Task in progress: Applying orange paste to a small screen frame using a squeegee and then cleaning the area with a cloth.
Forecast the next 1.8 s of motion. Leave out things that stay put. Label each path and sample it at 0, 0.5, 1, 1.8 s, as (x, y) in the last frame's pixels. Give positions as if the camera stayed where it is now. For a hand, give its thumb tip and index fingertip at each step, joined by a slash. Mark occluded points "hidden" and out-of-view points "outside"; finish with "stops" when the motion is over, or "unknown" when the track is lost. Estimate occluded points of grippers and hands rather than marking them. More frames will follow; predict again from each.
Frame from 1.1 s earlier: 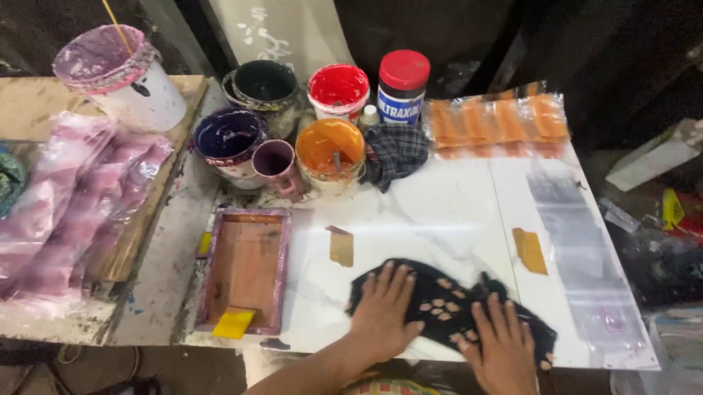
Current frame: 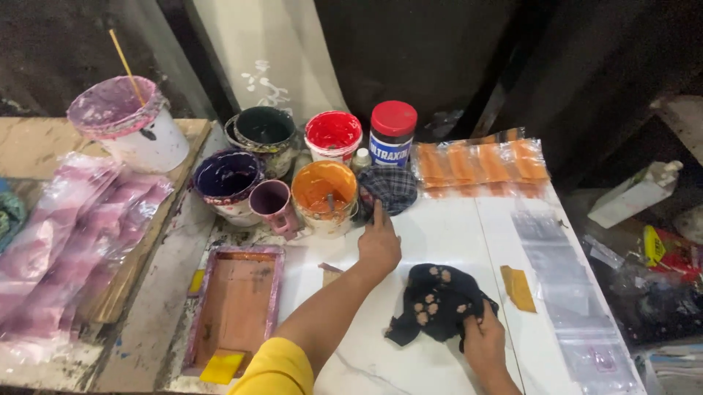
black floral cloth: (442, 304) (413, 310) (299, 316) (310, 318)
dark gray plaid cloth: (388, 189) (405, 252) (410, 256) (389, 280)
left hand: (399, 242)/(385, 211) (425, 336)/(394, 283) (285, 314)/(277, 295) (294, 314)/(287, 296)
right hand: (470, 313)/(467, 296) (413, 347)/(412, 315) (371, 253)/(375, 239) (351, 300)/(344, 276)

